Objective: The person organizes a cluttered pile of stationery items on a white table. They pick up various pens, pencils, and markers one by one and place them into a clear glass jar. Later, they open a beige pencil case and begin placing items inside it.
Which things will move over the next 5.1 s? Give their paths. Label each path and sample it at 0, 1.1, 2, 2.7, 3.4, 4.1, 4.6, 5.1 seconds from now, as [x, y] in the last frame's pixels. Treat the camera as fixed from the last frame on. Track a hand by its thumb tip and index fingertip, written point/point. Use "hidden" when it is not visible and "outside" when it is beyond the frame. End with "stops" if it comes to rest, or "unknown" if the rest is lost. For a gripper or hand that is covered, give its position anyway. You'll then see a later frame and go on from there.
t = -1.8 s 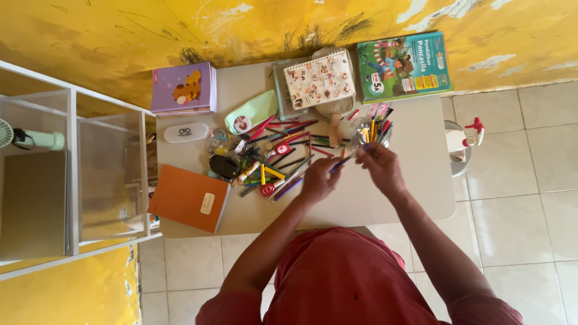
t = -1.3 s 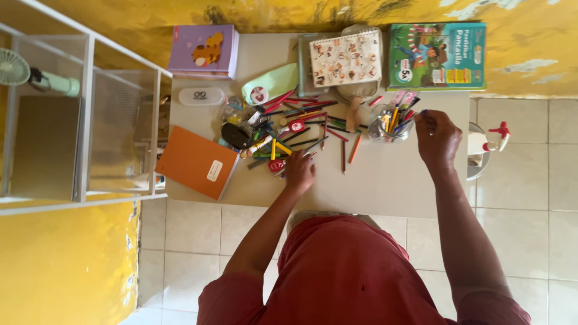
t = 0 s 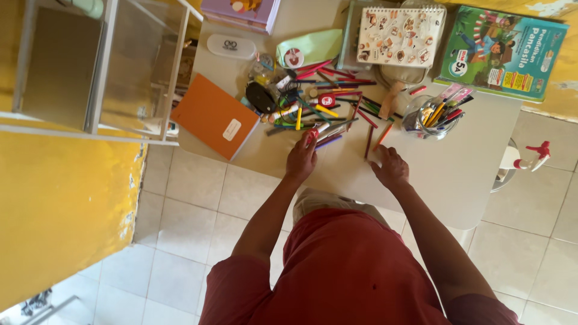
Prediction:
translucent plastic pencil box: [356, 36] [356, 36] [356, 36] [356, 36] [357, 35] [356, 23] [331, 19] [317, 49]
orange pencil: [383, 136] [383, 136] [383, 136] [365, 127] [347, 119] [359, 127] stops
dark red pencil: [368, 142] [368, 142] [333, 130] [340, 136] stops
left hand: [314, 153]/[315, 137] [298, 119]/[302, 104] [286, 105]/[289, 97] [331, 116]/[343, 99] [345, 87]/[351, 69] [339, 54]/[345, 41] [315, 53]/[317, 41] [308, 86]/[304, 82]
right hand: [371, 164]/[376, 149] [366, 160]/[383, 144] [339, 131]/[339, 117] [358, 124]/[366, 104] [355, 135]/[362, 115] [402, 134]/[411, 124] [425, 140]/[439, 126] [424, 137]/[435, 125]

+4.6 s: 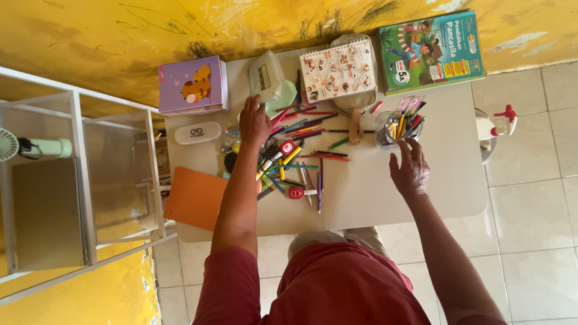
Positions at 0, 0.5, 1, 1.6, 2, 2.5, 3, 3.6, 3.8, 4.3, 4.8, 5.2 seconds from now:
clear glass jar of pens: [398, 128] [398, 128] [398, 128] [399, 128] [420, 124] [431, 118] stops
beige pencil case: [355, 96] [355, 96] [355, 96] [355, 96] [355, 96] [355, 96] [355, 96] [355, 96] [355, 96] [355, 96] [356, 84] [357, 68]
translucent plastic pencil box: [267, 78] [265, 106] [260, 102] stops
patterned spiral notebook: [338, 71] [338, 71] [338, 71] [338, 71] [338, 71] [338, 71] [338, 71] [338, 71] [338, 71] [338, 71] [339, 66] [313, 63]
left hand: [264, 115]/[262, 104] [270, 144]/[265, 142] [282, 155]/[280, 152] [306, 195]/[305, 190] [312, 201]/[311, 196] [315, 203]/[313, 197] [296, 208]/[294, 199] [255, 173]/[253, 171] [255, 143]/[244, 142] [260, 131]/[250, 128] [266, 134]/[260, 133] [267, 141]/[263, 138]
right hand: [393, 156]/[400, 140] [392, 153]/[397, 139] [391, 154]/[395, 139] [393, 154]/[400, 146] [418, 149]/[426, 141] [428, 143]/[435, 134] [363, 176]/[366, 169] [326, 190]/[329, 188] [324, 190]/[328, 188] [356, 106]/[370, 103] [364, 77]/[367, 85] [355, 62]/[361, 67]

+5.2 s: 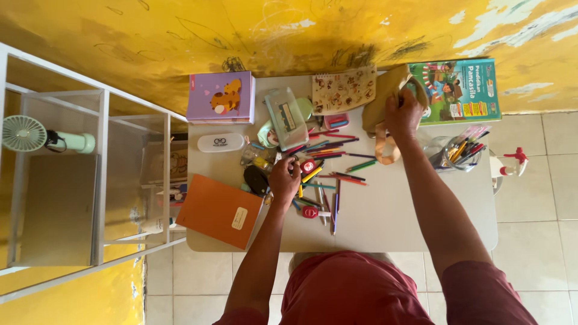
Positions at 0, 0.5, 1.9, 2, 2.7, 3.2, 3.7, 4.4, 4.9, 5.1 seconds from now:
beige pencil case: [391, 101] [382, 128] [406, 203] [406, 204] [400, 200] [402, 198] [404, 197] [400, 192] stops
red correction tape with white label: [308, 166] [308, 166] [308, 166] [308, 166] [308, 166] [312, 163] [349, 155] [394, 188] hidden hidden
left hand: [297, 162]/[293, 158] [309, 170]/[306, 167] [373, 198]/[370, 188] [371, 199]/[368, 192] [387, 202]/[372, 190] [309, 167]/[308, 162] [356, 163]/[348, 156] [401, 196]/[395, 179] [318, 222]/[320, 215] [318, 221]/[317, 210]
right hand: [393, 97]/[398, 103] [392, 143]/[396, 146] [399, 222]/[405, 209] [400, 222]/[409, 208] [424, 208]/[428, 195] [427, 209]/[432, 196] [426, 207]/[432, 195] [422, 205]/[428, 191] stops

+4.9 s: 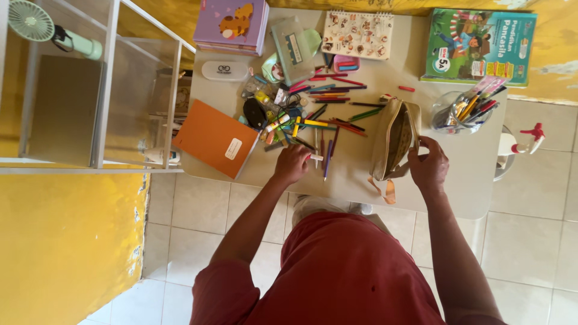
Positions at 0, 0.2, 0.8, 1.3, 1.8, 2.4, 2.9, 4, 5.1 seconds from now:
red correction tape with white tip: [306, 156] [307, 156] [393, 145] [393, 128] [398, 133] [398, 133] [398, 133] [398, 133] hidden
left hand: [306, 161]/[309, 155] [307, 162]/[308, 150] [398, 144]/[393, 147] [401, 128]/[396, 130] [388, 152]/[392, 146] [273, 133]/[270, 125] [280, 131]/[272, 133] [402, 157]/[399, 148] [279, 98]/[276, 90]

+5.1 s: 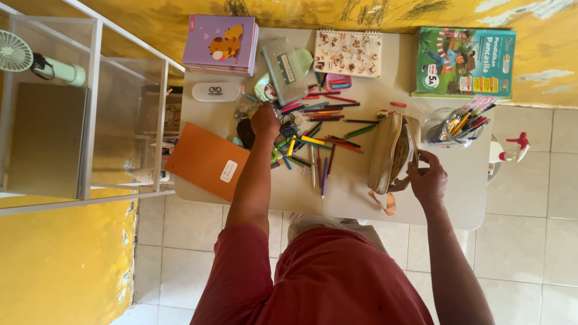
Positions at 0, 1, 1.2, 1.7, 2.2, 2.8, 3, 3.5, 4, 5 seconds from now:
small white wrapped eraser: hidden [273, 109] [268, 108] [403, 154] hidden hidden hidden hidden hidden hidden
left hand: [273, 118]/[270, 109] [282, 114]/[271, 106] [280, 106]/[269, 102] [405, 163]/[401, 160] [410, 164]/[408, 161] [264, 125]/[266, 124] [271, 122]/[270, 123] [272, 117]/[265, 111] [292, 118]/[282, 119] [304, 112]/[296, 106]

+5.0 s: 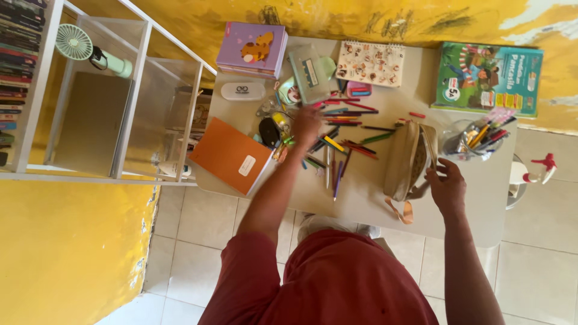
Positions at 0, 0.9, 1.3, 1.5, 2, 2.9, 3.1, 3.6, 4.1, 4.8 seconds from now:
small yellow-capped bottle: [280, 118] [280, 118] [280, 118] [280, 118] [280, 118] [280, 118] [280, 118] [285, 114] [282, 107] [307, 99]
left hand: [321, 114]/[314, 109] [293, 112]/[295, 109] [295, 115]/[293, 110] [292, 108]/[289, 101] [307, 105]/[306, 102] [274, 109]/[274, 109] [282, 120]/[275, 112] [287, 124]/[282, 113] [291, 116]/[283, 104] [307, 108]/[300, 92]

